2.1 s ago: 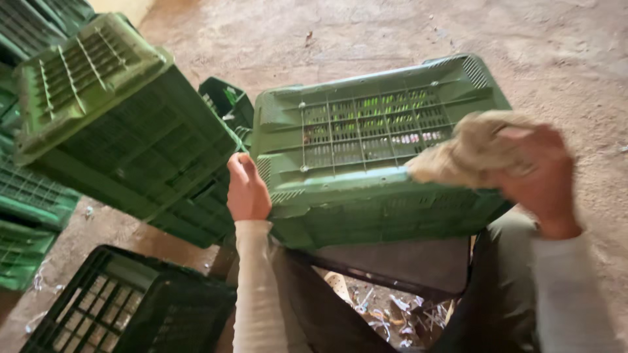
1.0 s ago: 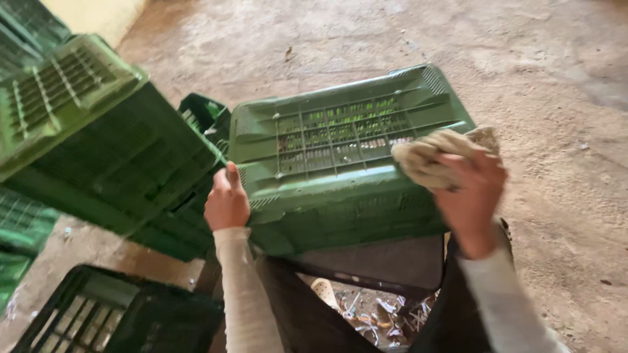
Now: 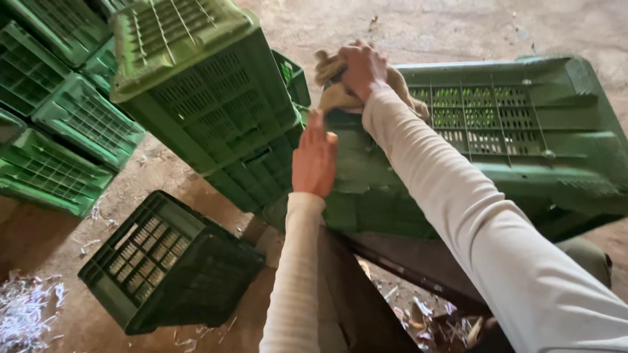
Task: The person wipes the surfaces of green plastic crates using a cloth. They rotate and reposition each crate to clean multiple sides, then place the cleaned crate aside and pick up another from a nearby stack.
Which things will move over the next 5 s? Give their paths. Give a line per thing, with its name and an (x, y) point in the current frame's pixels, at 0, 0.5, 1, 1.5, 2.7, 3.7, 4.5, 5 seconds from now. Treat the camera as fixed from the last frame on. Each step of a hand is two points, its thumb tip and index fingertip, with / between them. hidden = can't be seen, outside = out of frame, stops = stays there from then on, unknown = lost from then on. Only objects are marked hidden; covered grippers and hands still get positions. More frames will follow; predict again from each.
green plastic crate: (466, 147) (469, 147) (434, 155) (420, 156) (458, 154) (487, 148) (475, 149) (482, 157)
beige cloth: (353, 88) (376, 106) (534, 151) (616, 142) outside outside outside (569, 74)
left hand: (331, 132)/(318, 110) (294, 133)/(294, 104) (322, 108)/(303, 101) (324, 117)/(302, 124) (298, 189)/(305, 183) (403, 121)/(396, 108) (386, 129)/(389, 109) (388, 129)/(390, 105)
right hand: (344, 74)/(339, 56) (327, 136)/(320, 131) (533, 167)/(529, 161) outside outside outside outside (574, 69)/(568, 55)

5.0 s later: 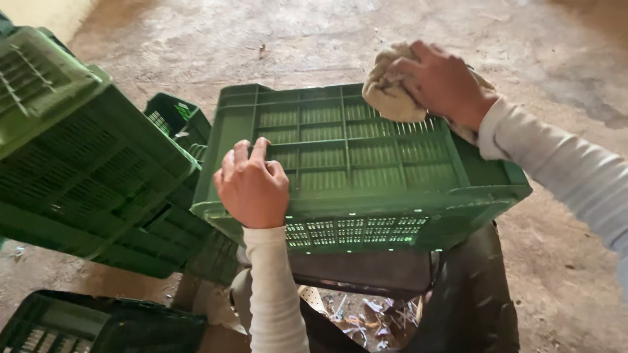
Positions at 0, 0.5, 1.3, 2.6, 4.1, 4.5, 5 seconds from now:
beige cloth: (400, 86) (434, 152) (401, 86) (392, 104) (395, 161) (449, 130) (395, 161)
left hand: (266, 161)/(262, 138) (263, 161)/(259, 140) (264, 169)/(251, 149) (340, 151)/(321, 126) (330, 148)/(320, 131) (334, 145)/(323, 129) (329, 153)/(324, 128)
right hand: (402, 83)/(395, 72) (429, 178)/(422, 166) (411, 78)/(398, 61) (393, 107)/(384, 94) (399, 177)/(392, 173) (463, 147)/(462, 135) (357, 182)/(351, 174)

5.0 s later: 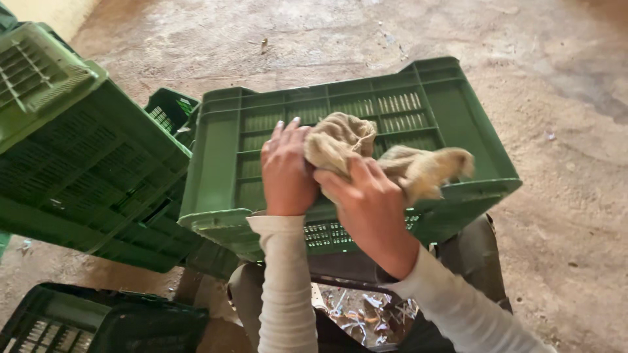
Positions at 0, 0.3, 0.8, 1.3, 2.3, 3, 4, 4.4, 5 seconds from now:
green plastic crate: (341, 159) (341, 160) (333, 158) (339, 163) (338, 161) (341, 165) (339, 165) (330, 166) (337, 160)
beige cloth: (373, 157) (412, 151) (465, 141) (437, 101) (350, 81) (362, 85) (439, 92) (305, 102) (375, 148)
left hand: (311, 150)/(307, 125) (313, 145)/(306, 131) (317, 144)/(306, 130) (313, 144)/(305, 131) (306, 133)/(297, 127) (314, 130)/(298, 126) (307, 127)/(299, 128) (281, 128)/(260, 106) (252, 128)/(236, 120)
right hand: (336, 179)/(329, 170) (413, 184)/(410, 167) (456, 184)/(465, 147) (444, 128)/(434, 107) (325, 110)/(309, 102) (363, 107)/(336, 95) (430, 111)/(408, 88) (291, 109)/(282, 108) (365, 202)/(336, 210)

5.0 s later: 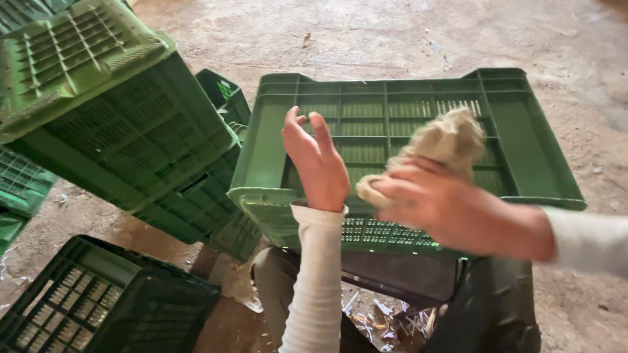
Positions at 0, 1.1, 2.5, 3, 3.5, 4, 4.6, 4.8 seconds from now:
green plastic crate: (394, 162) (390, 164) (393, 163) (408, 163) (393, 165) (397, 151) (397, 159) (404, 163)
beige cloth: (437, 155) (337, 136) (360, 158) (329, 111) (297, 132) (328, 95) (377, 165) (498, 160)
left hand: (317, 118)/(297, 107) (252, 144)/(249, 130) (239, 139)/(242, 123) (240, 131)/(246, 124) (179, 151)/(198, 120) (211, 134)/(223, 126) (223, 141)/(234, 140) (239, 129)/(240, 127)
right hand: (416, 208)/(385, 212) (272, 161)/(266, 133) (304, 177)/(289, 160) (272, 110)/(254, 94) (241, 181)/(213, 166) (266, 106)/(250, 85) (348, 189)/(337, 184) (440, 174)/(431, 163)

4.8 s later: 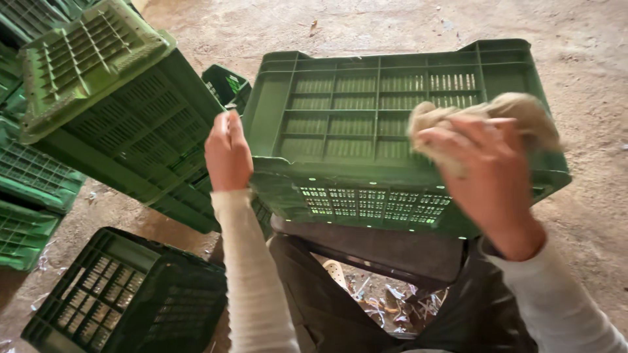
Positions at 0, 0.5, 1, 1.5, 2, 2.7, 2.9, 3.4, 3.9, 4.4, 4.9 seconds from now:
green plastic crate: (397, 139) (386, 141) (393, 135) (378, 145) (379, 149) (372, 149) (377, 151) (378, 149) (377, 147) (384, 140) (378, 136)
beige cloth: (481, 126) (446, 92) (317, 84) (328, 86) (430, 91) (366, 89) (450, 79) (511, 131) (347, 142) (304, 110) (319, 148)
left hand: (231, 116)/(233, 115) (257, 118)/(234, 127) (241, 124)/(236, 130) (238, 130)/(234, 133) (242, 129)/(230, 128) (236, 131)/(232, 131) (235, 130)/(234, 131) (234, 129)/(232, 128) (232, 119)/(229, 119) (185, 105)/(221, 96) (194, 99)/(224, 98)
right hand: (426, 145)/(414, 134) (378, 90)/(373, 70) (256, 89)/(232, 83) (316, 77)/(317, 75) (424, 75)/(433, 64) (337, 76)/(324, 74) (459, 64)/(439, 55) (521, 113)/(520, 93) (290, 156)/(269, 143) (242, 112)/(235, 107) (313, 176)/(301, 160)

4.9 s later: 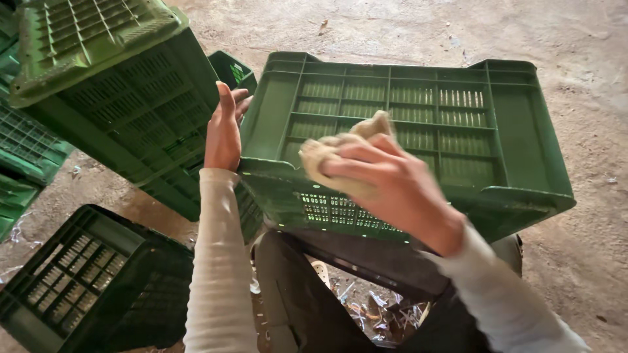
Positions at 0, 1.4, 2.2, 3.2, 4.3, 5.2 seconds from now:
beige cloth: (343, 155) (448, 182) (442, 102) (486, 114) outside (547, 240)
left hand: (218, 88)/(245, 91) (246, 122)/(256, 99) (248, 128)/(256, 108) (243, 135)/(255, 120) (234, 134)/(237, 122) (230, 123)/(239, 135)
right hand: (332, 183)/(324, 165) (447, 200)/(439, 178) (394, 92)/(399, 53) (471, 150)/(460, 125) (608, 284)/outside (583, 197)/(568, 180)

